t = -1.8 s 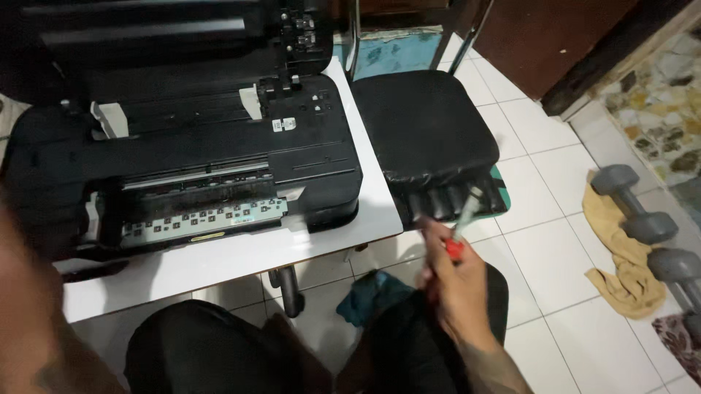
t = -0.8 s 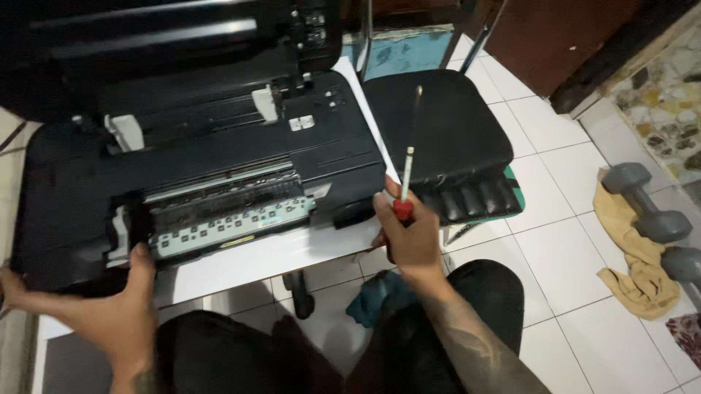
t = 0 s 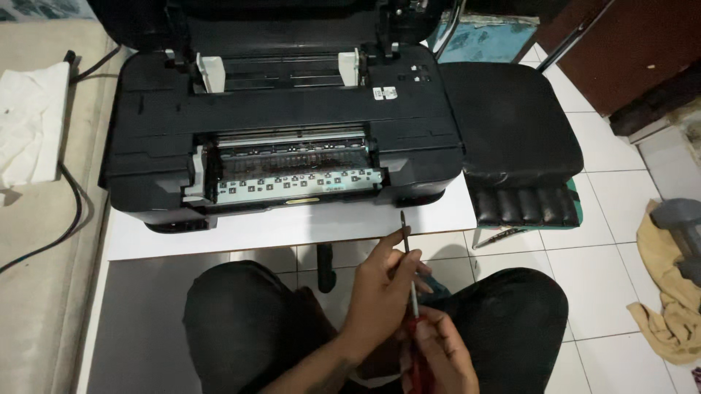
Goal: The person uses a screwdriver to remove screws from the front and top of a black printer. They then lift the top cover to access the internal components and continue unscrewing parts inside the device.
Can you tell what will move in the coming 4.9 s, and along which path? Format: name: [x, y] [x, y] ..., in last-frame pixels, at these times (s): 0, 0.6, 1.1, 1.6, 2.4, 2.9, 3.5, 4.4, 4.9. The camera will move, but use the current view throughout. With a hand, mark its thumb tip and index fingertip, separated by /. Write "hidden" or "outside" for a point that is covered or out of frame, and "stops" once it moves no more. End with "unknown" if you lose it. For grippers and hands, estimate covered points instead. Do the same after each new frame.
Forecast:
red and black screwdriver: [415, 306] [417, 294] [425, 293] [421, 293] [427, 295] [425, 296] [425, 297] [422, 296] [429, 312]
left hand: [415, 254]/[414, 229] [417, 239]/[416, 218] [388, 212]/[387, 183] [387, 213]/[384, 177] [425, 240]/[439, 248] [420, 240]/[430, 250] [415, 241]/[417, 224] [403, 213]/[418, 213] [404, 215]/[414, 220]
right hand: [421, 321]/[407, 312] [427, 309]/[412, 298] [440, 303]/[414, 295] [413, 311]/[418, 294] [440, 316]/[414, 318] [438, 345]/[404, 326] [454, 342]/[424, 321] [421, 347]/[432, 314] [435, 353]/[436, 327]

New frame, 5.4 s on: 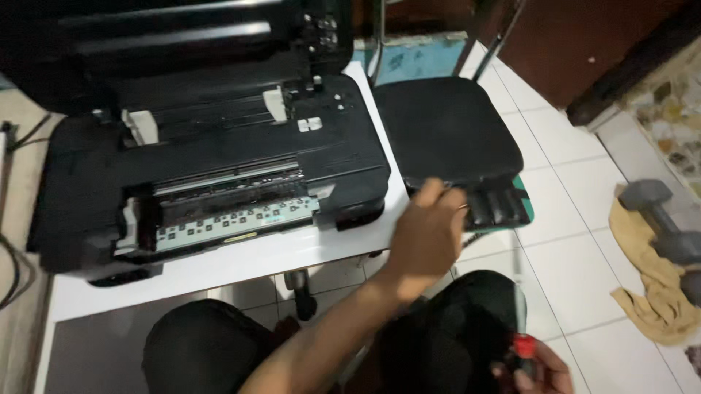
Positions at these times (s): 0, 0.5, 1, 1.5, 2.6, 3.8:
red and black screwdriver: [521, 323] [545, 317] [561, 305] [561, 311] [498, 201] [133, 381]
left hand: [455, 209]/[461, 207] [457, 154]/[463, 153] [447, 159]/[460, 148] [458, 156]/[460, 159] [313, 286]/[326, 234] [109, 324]/[125, 294]
right hand: [532, 347]/[515, 336] [538, 361]/[553, 340] [554, 355]/[567, 329] [559, 359]/[567, 330] [534, 263]/[524, 242] outside

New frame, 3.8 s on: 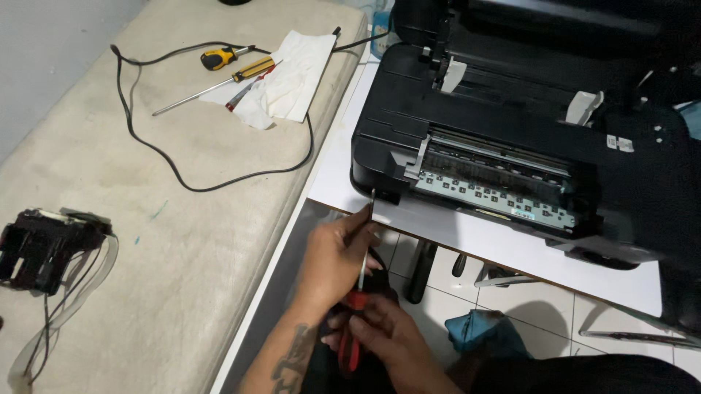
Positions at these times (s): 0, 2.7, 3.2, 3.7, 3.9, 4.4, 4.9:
red and black screwdriver: [360, 282] [338, 292] [349, 287] [355, 280] [355, 285] [366, 292] [368, 295]
left hand: [373, 228]/[381, 209] [383, 235]/[354, 246] [397, 228]/[372, 229] [400, 216]/[381, 222] [393, 213]/[379, 223] [389, 210]/[381, 226] [396, 215]/[379, 226]
right hand: [355, 320]/[346, 302] [319, 298]/[309, 299] [328, 336]/[312, 326] [356, 347]/[324, 326] [339, 338]/[325, 327] [359, 344]/[330, 325] [338, 336]/[348, 325]

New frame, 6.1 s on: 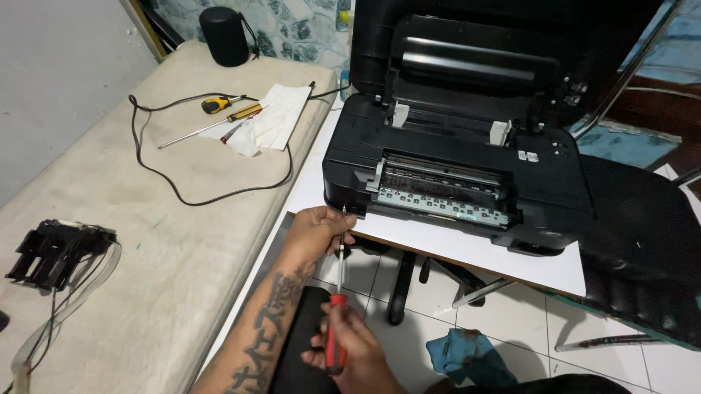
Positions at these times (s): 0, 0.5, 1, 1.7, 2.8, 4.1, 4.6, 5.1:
red and black screwdriver: [340, 288] [333, 288] [334, 292] [624, 333] outside [602, 81] [595, 81] [593, 81]
small metal screw: hidden [346, 208] [344, 206] hidden hidden [650, 227] stops
left hand: [355, 218]/[344, 225] [344, 213]/[353, 224] [341, 201]/[355, 223] [522, 240]/[524, 236] [648, 251]/[641, 245] [568, 112]/[568, 115] stops
right hand: [335, 309]/[322, 306] [315, 324]/[320, 314] [316, 330]/[324, 318] [617, 371]/[601, 338] outside [621, 49]/outside [615, 49]/outside [610, 48]/outside

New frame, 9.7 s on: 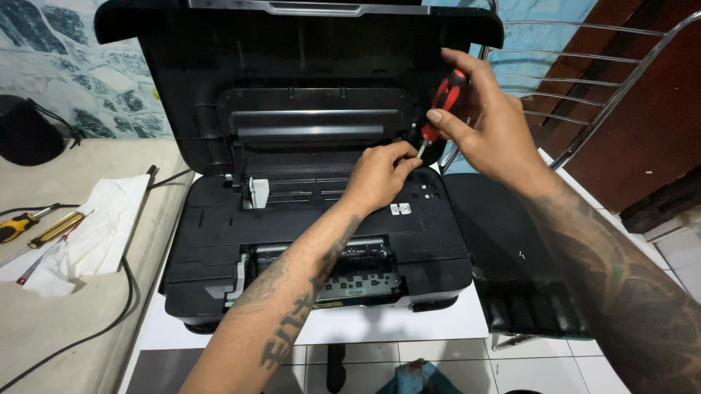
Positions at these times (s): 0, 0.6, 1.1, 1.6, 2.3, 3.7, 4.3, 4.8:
red and black screwdriver: [428, 136] [429, 135] [429, 134] [427, 132] [426, 137] [475, 163] [478, 163] [552, 189]
left hand: [418, 162]/[418, 162] [420, 161]/[420, 162] [419, 161]/[418, 161] [417, 160]/[414, 164] [419, 162]/[415, 165] [165, 119]/[180, 138] [160, 114]/[163, 111] [141, 164]/[118, 123]
right hand: [430, 114]/[445, 51] [433, 112]/[448, 48] [430, 110]/[447, 47] [438, 79]/[441, 42] [424, 115]/[432, 51] [440, 129]/[455, 130] [445, 125]/[459, 124] [554, 154]/[548, 124]

